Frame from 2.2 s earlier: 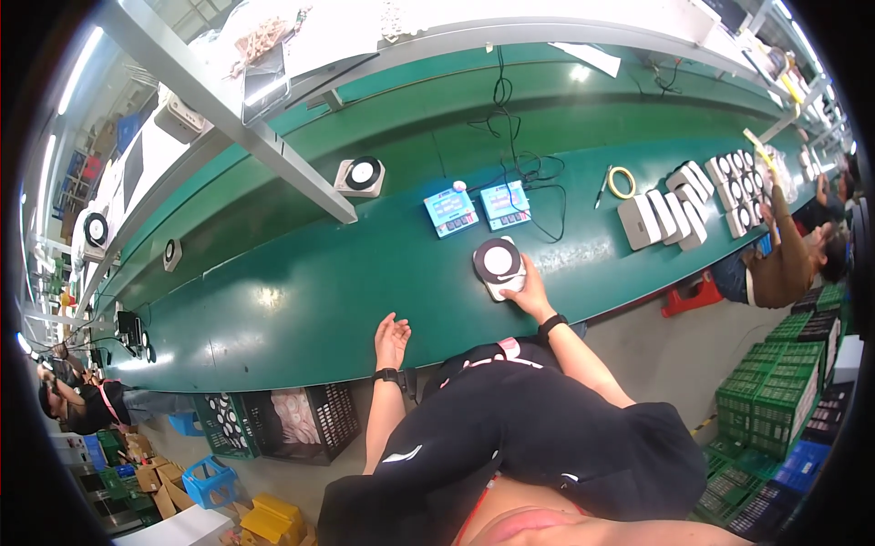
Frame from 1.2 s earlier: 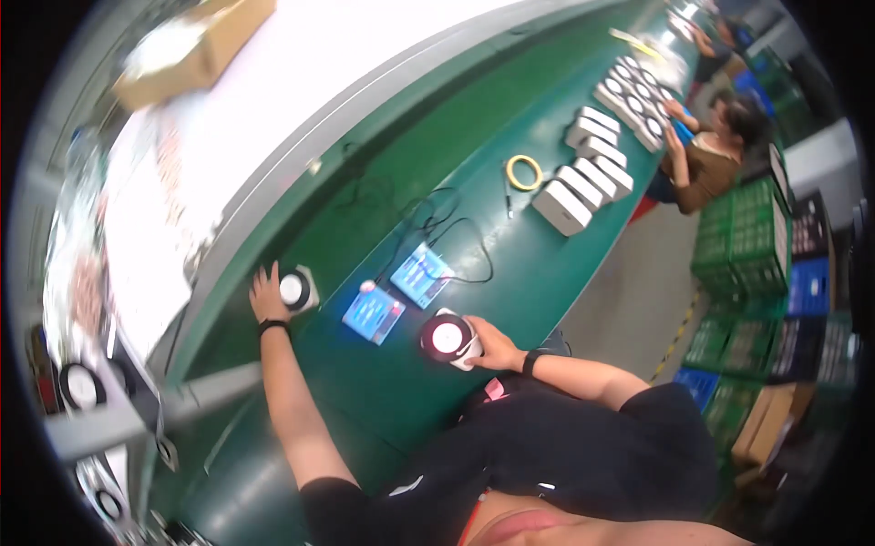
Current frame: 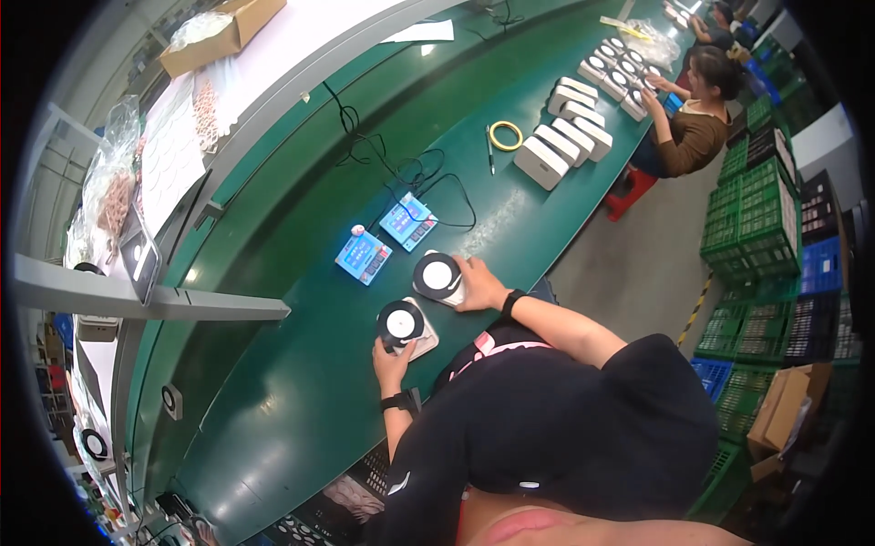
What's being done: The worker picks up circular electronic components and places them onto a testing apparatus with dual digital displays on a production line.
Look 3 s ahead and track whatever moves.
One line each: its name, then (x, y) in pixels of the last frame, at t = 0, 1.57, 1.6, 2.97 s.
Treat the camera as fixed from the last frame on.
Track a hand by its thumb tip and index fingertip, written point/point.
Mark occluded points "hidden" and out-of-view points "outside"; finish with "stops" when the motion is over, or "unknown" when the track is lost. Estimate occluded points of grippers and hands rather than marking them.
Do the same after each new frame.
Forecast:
white record-player-style speaker with black disc: (440, 277) (523, 175) stops
left hand: (414, 347)/(379, 335) (414, 353)/(397, 343) stops
right hand: (458, 303)/(457, 256) (538, 193)/(556, 209) (532, 204)/(553, 212) unknown

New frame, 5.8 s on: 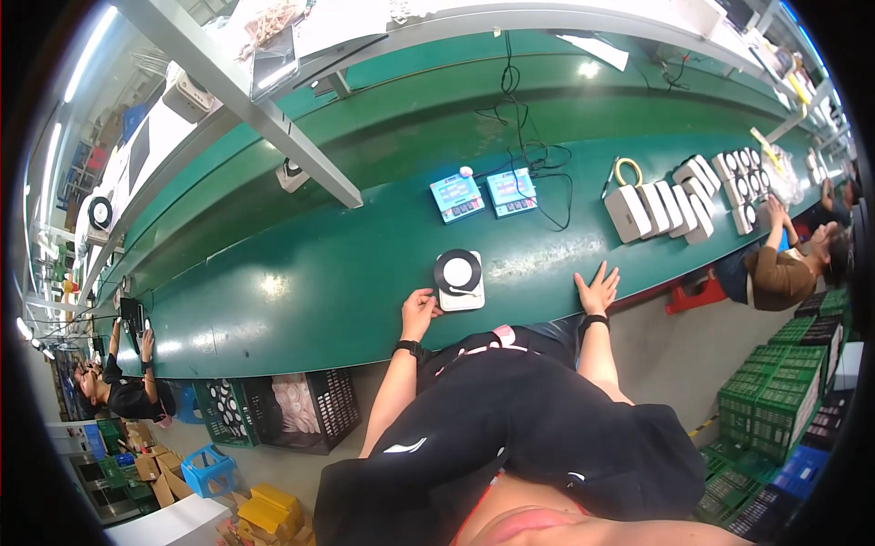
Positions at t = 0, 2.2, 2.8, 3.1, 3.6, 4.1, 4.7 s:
white record-player-style speaker with black disc: (459, 278) (459, 278) (459, 278) (459, 278) (503, 219) (499, 216) (495, 213)
white record-player-style speaker with black disc: (293, 172) (293, 172) (293, 172) (293, 172) (293, 172) (421, 128) (400, 245)

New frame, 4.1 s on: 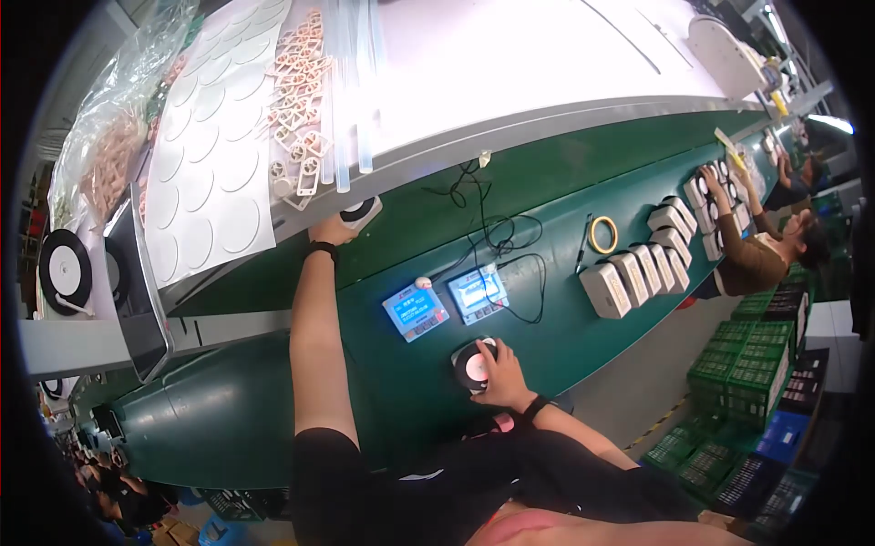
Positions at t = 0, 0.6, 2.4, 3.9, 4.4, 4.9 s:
white record-player-style speaker with black disc: (490, 400) (485, 400) hidden (513, 438) (509, 426) (512, 429)
white record-player-style speaker with black disc: (358, 212) (375, 416) (439, 390) (433, 366) stops
left hand: (358, 234)/(336, 193) (384, 387)/(332, 367) (426, 387)/(413, 378) unknown

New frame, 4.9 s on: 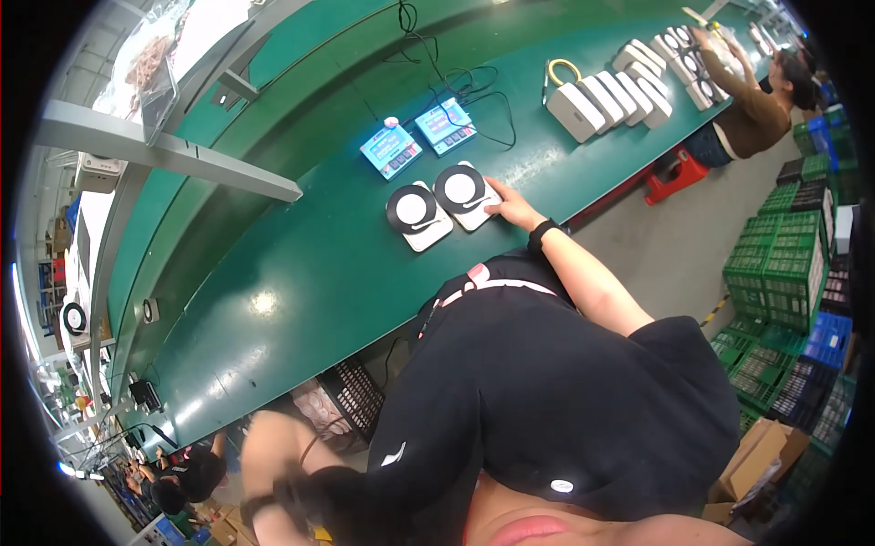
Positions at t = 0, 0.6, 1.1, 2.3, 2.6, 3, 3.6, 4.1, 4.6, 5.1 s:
white record-player-style speaker with black disc: (465, 194) (463, 194) (463, 195) (463, 195) (462, 195) (462, 194) (462, 194) (469, 193) (536, 156) (543, 139)
left hand: outside (421, 244)/(389, 225) (431, 233)/(385, 218) stops

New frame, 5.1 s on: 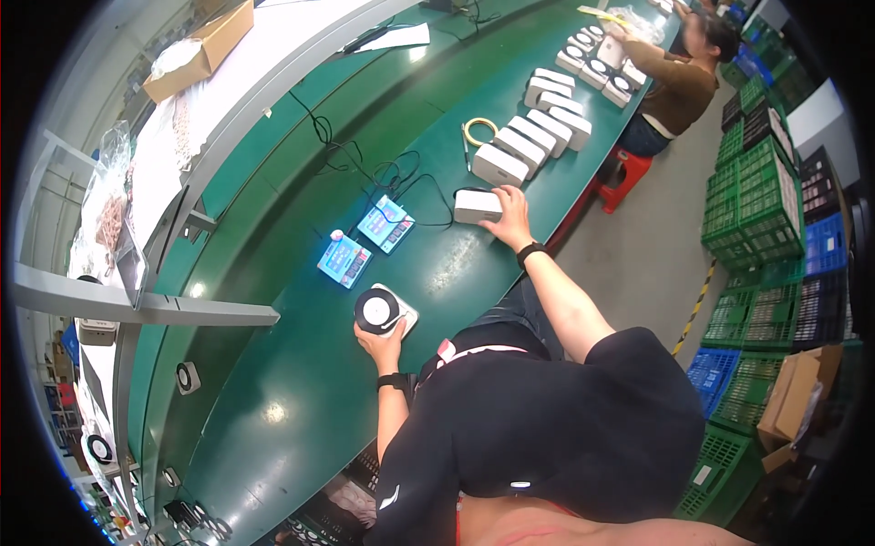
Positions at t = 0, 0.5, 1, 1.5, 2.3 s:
white record-player-style speaker with black disc: (499, 167) (499, 167) (515, 136) (524, 133) (524, 133)
white record-player-style speaker with black disc: (477, 206) (486, 176) (501, 154) (511, 151) (511, 151)
white record-player-style speaker with black disc: (384, 313) (383, 317) (383, 320) (384, 318) (417, 272)
right hand: (486, 217)/(498, 195) (494, 192)/(511, 174) (511, 169)/(529, 150) (509, 185)/(531, 161) (436, 295)/(429, 249)

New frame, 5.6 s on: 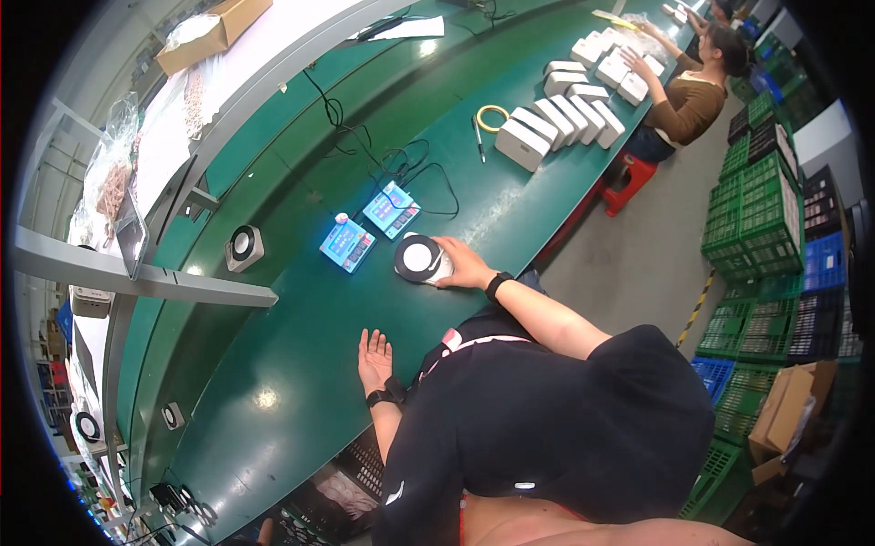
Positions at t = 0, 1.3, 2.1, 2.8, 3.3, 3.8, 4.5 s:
white record-player-style speaker with black disc: (245, 247) (245, 247) (267, 167) (329, 300) (339, 303) stops
right hand: (439, 283)/(435, 238) (446, 283)/(449, 237) (453, 290)/(452, 244) (450, 279)/(449, 235) stops

